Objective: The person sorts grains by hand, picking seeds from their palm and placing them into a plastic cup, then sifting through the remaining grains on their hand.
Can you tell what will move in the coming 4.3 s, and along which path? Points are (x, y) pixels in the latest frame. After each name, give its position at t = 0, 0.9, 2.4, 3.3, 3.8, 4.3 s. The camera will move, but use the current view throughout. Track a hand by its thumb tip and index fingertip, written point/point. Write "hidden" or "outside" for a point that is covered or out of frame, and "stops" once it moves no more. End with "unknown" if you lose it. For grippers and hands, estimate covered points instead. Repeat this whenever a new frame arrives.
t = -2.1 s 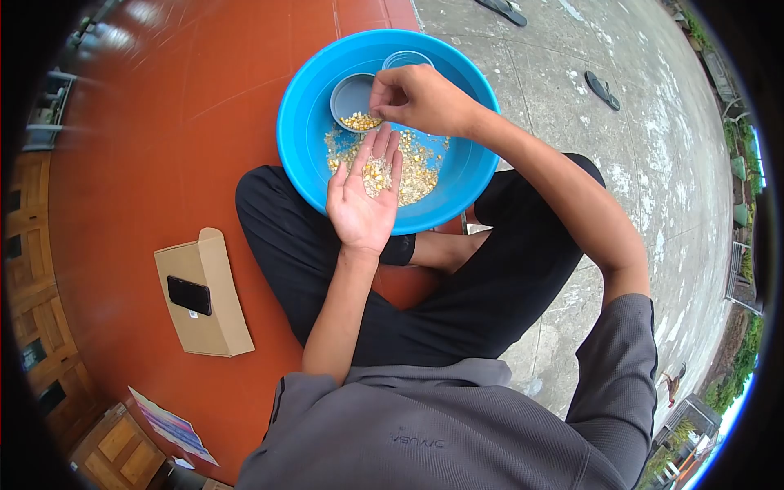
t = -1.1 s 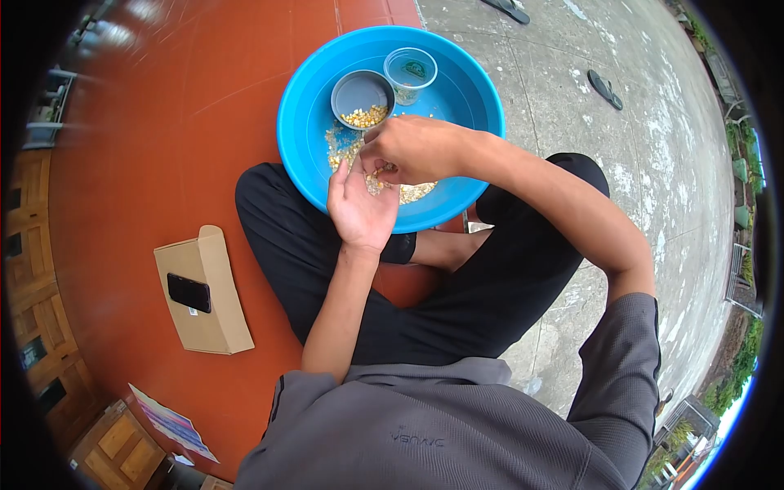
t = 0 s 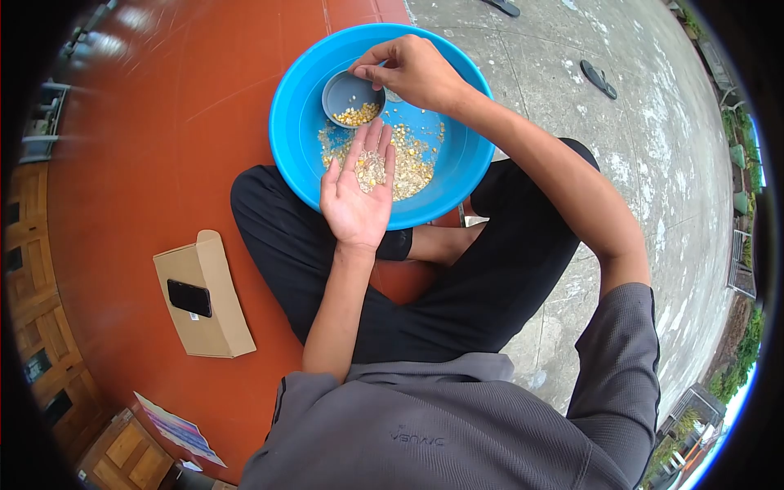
left hand: (333, 156)/(367, 125) (334, 157)/(365, 135) stops
right hand: (361, 75)/(359, 74) (373, 165)/(374, 157) (373, 158)/(371, 149) (375, 180)/(370, 169) (378, 180)/(381, 168) (381, 173)/(383, 165)

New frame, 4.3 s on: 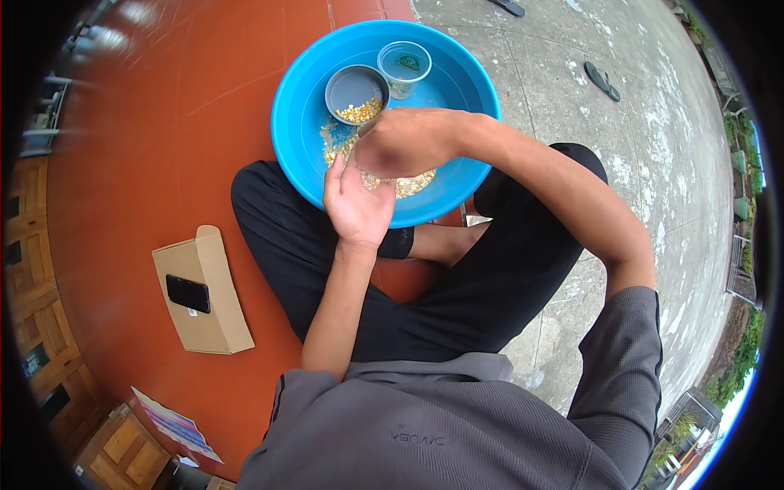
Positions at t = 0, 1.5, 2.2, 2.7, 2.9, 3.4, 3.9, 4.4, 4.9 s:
left hand: (335, 155)/(368, 136) (333, 155)/(366, 132) (353, 149)/(373, 123) (349, 156)/(370, 128) (346, 155)/(370, 127) (342, 155)/(371, 129) (371, 161)/(370, 124) (363, 164)/(371, 122) (352, 152)/(374, 121)
right hand: (385, 171)/(387, 163) (378, 171)/(376, 165) (369, 110)/(363, 107) (392, 167)/(383, 162) (393, 169)/(385, 164) (393, 170)/(385, 165) (374, 121)/(381, 116) (380, 111)/(374, 106) (382, 91)/(387, 85)

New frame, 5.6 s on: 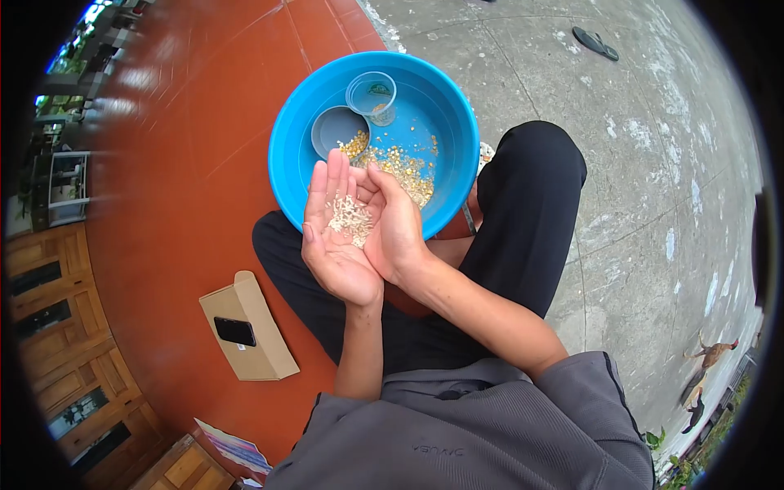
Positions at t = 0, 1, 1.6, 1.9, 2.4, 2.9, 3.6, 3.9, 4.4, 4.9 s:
handful of pale grains: (350, 218) (370, 203) (346, 97) (346, 114) (365, 112) (355, 139) (352, 149) (354, 149) stops
left hand: (299, 227)/(318, 160) (262, 239)/(279, 135) (330, 207)/(354, 202) (332, 202)/(352, 195) (284, 156)/(288, 142) (326, 158)/(315, 136) (332, 174)/(326, 154) (332, 174)/(326, 155) (334, 169)/(325, 158) (308, 159)/(305, 151)
right hand: (376, 166)/(336, 169) (374, 152)/(333, 154) (354, 36)/(303, 24) (349, 48)/(295, 39) (373, 52)/(320, 33) (362, 78)/(301, 69) (353, 86)/(298, 87) (353, 87)/(299, 88) (355, 88)/(298, 90) (362, 85)/(306, 85)

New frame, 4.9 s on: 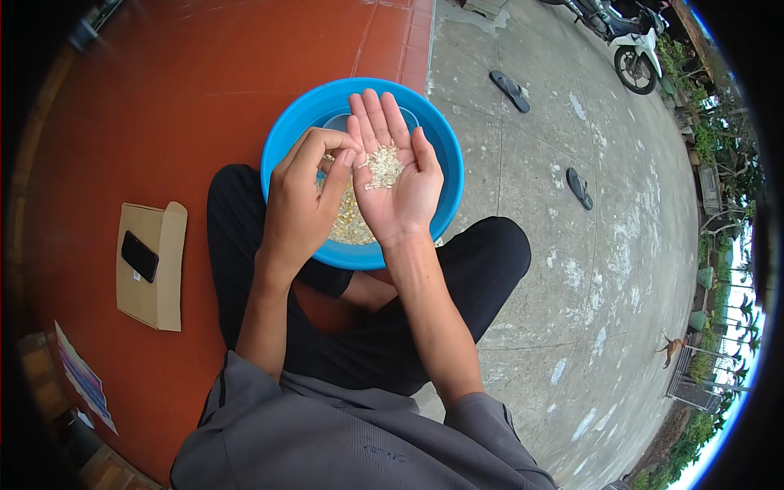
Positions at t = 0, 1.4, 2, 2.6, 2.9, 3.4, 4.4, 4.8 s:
handful of pale grains: (383, 167) (453, 153) (448, 154) (421, 162) (420, 163) (414, 163) stops
left hand: (351, 151)/(354, 143) (392, 117)/(386, 104) (425, 158)/(427, 148) (406, 180)/(413, 171) (400, 184)/(404, 173) (407, 166)/(404, 159) (408, 155)/(412, 149) (414, 147)/(407, 144)
right hand: (422, 126)/(381, 93) (493, 131)/(467, 93) (496, 133)/(466, 92) (469, 136)/(428, 96) (466, 134)/(424, 93) stops

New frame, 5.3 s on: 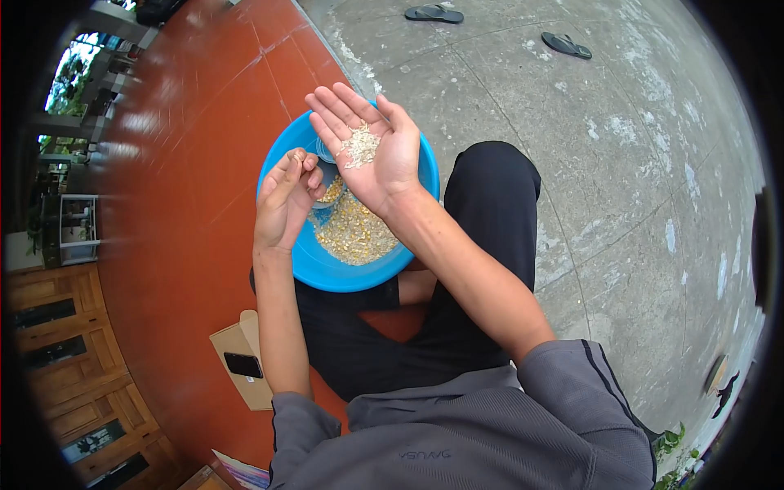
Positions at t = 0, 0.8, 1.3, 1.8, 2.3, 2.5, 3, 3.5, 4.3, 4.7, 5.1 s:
handful of pale grains: (360, 146) (373, 132) (373, 136) (361, 141) (322, 184) (323, 187) (323, 193) (324, 193) (366, 137) (350, 151) (352, 154)
left hand: (293, 160)/(303, 161) (323, 137)/(320, 142) (319, 138)/(317, 143) (335, 196)/(324, 206) (289, 172)/(291, 158) (294, 170)/(298, 156) (299, 173)/(295, 166) (301, 184)/(296, 177) (308, 131)/(305, 125) (329, 149)/(328, 132) (342, 162)/(342, 148)
right hand: (381, 95)/(336, 84) (397, 85)/(348, 72) (395, 89)/(346, 74) (383, 88)/(331, 77) (346, 115)/(282, 127) (348, 114)/(281, 130) (342, 116)/(272, 139) (338, 122)/(274, 141) (400, 80)/(339, 74) (383, 85)/(317, 86) (378, 90)/(312, 93)

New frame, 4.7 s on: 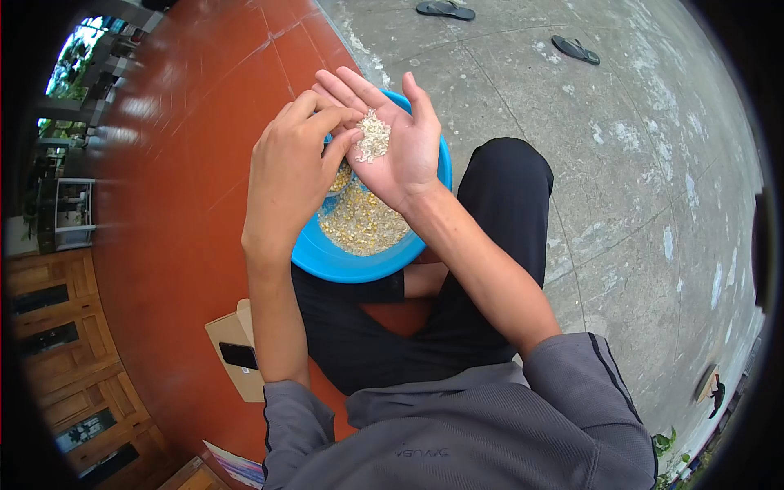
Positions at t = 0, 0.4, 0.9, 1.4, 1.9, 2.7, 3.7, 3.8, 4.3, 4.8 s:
handful of pale grains: (372, 137) (374, 141) (377, 140) (374, 138) (371, 141) hidden hidden (372, 138) (371, 139) (393, 124)
left hand: (353, 133)/(352, 116) (366, 148)/(366, 133) (374, 159)/(376, 135) (373, 157)/(382, 143) (359, 169)/(356, 154) (368, 169)/(367, 153) (382, 175)/(382, 163) (380, 176)/(381, 163) (383, 174)/(381, 164) (315, 138)/(313, 138)

